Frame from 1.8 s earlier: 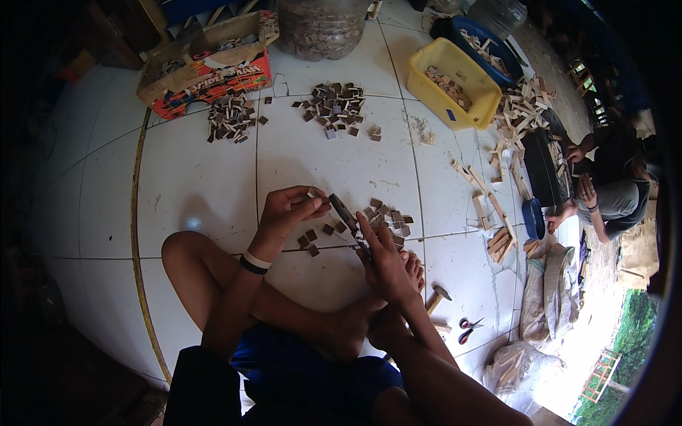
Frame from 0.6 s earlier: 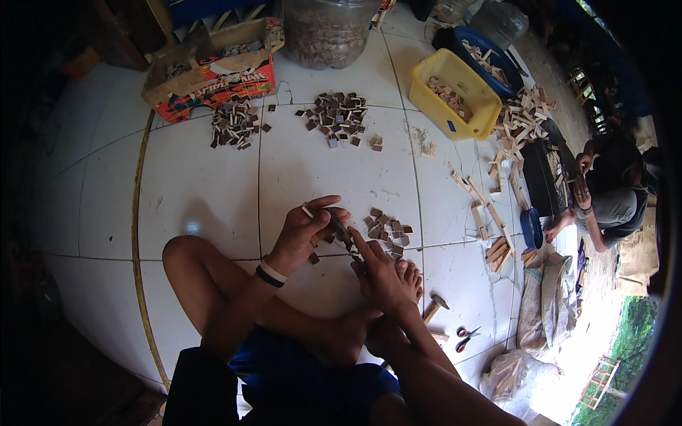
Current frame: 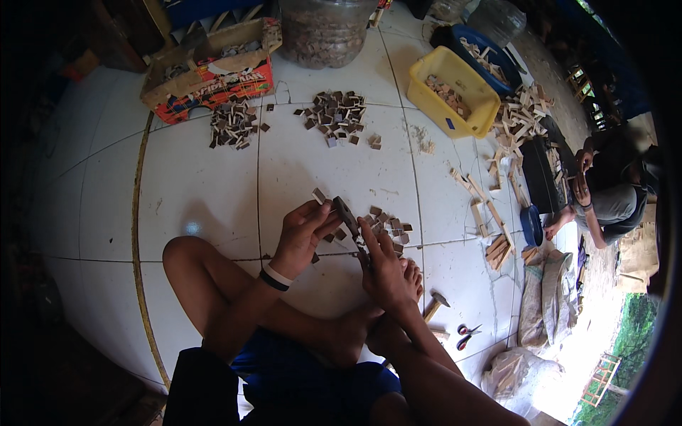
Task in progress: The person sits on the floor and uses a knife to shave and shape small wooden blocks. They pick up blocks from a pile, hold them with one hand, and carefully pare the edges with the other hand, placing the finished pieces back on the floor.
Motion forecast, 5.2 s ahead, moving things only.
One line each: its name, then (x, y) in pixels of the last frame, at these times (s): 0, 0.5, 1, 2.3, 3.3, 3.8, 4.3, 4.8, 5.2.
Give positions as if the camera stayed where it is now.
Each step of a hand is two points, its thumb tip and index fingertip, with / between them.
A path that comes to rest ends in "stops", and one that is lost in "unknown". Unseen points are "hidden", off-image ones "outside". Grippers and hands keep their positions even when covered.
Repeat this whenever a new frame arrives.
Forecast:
metal cutting pliers: (353, 227) (346, 228) (345, 228) (344, 234) (347, 232) (345, 235) (349, 226) (399, 215) (383, 221)
small square brown wooden block: (320, 196) (311, 200) (309, 200) (310, 196) (326, 206) (326, 210) (317, 210) hidden hidden
left hand: (325, 206)/(331, 207) (318, 205)/(329, 202) (316, 205)/(327, 202) (311, 206)/(323, 189) (326, 217)/(329, 195) (325, 219)/(330, 201) (319, 216)/(324, 197) (299, 205)/(294, 187) (335, 233)/(341, 220)
right hand: (362, 256)/(363, 220) (363, 259)/(356, 220) (364, 259)/(355, 220) (344, 275)/(336, 255) (346, 266)/(336, 253) (342, 262)/(335, 264) (359, 252)/(366, 241) (391, 237)/(396, 230) (379, 245)/(384, 241)

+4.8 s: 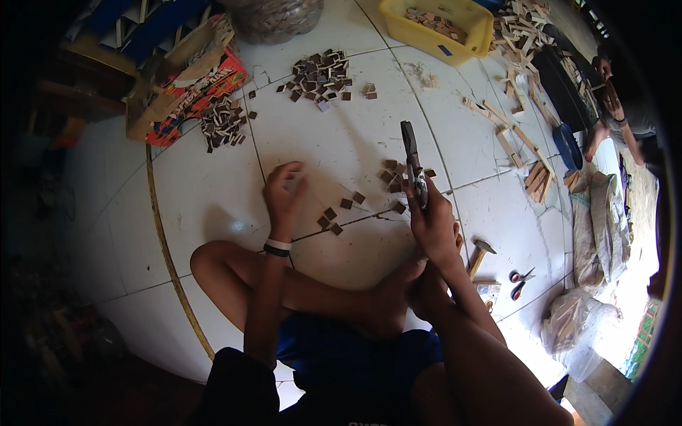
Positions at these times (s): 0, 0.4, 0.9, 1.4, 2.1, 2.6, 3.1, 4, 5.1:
metal cutting pliers: (413, 163) (398, 174) (364, 199) (363, 201) (363, 200) (364, 200) (363, 200) (336, 185) (355, 194)
small square brown wooden block: (359, 198) (356, 193) (330, 168) (337, 171) (337, 171) (336, 171) (335, 169) (303, 160) (316, 177)
left hand: (309, 179)/(298, 163) (354, 198)/(357, 183) (328, 175)/(326, 162) (336, 178)/(331, 165) (336, 178)/(330, 166) (334, 176)/(329, 166) (336, 175)/(330, 165) (304, 165)/(298, 153) (305, 174)/(316, 174)
right hand: (410, 189)/(414, 180) (399, 201)/(406, 195) (370, 229)/(374, 222) (365, 234)/(367, 220) (363, 232)/(367, 212) (363, 228)/(366, 207) (362, 227)/(363, 208) (363, 225)/(354, 179) (378, 227)/(365, 188)

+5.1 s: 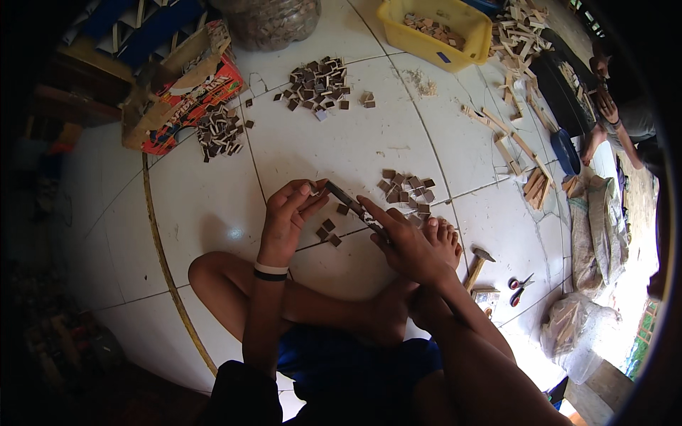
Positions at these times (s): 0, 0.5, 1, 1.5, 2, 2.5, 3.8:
metal cutting pliers: (354, 206) (354, 205) (356, 205) (355, 206) (356, 204) (345, 225) (362, 211)
small square brown wooden block: (314, 189) (314, 188) (313, 190) (313, 190) (312, 187) (302, 194) (332, 189)
left hand: (304, 186)/(314, 185) (304, 186)/(314, 184) (306, 187)/(315, 185) (306, 187)/(315, 185) (312, 186)/(319, 173) (300, 204)/(326, 174) (335, 198)/(330, 182)
right hand: (377, 238)/(364, 199) (377, 240)/(365, 197) (381, 239)/(366, 196) (382, 237)/(365, 195) (382, 238)/(367, 196) (358, 262)/(349, 222) (364, 248)/(362, 214)

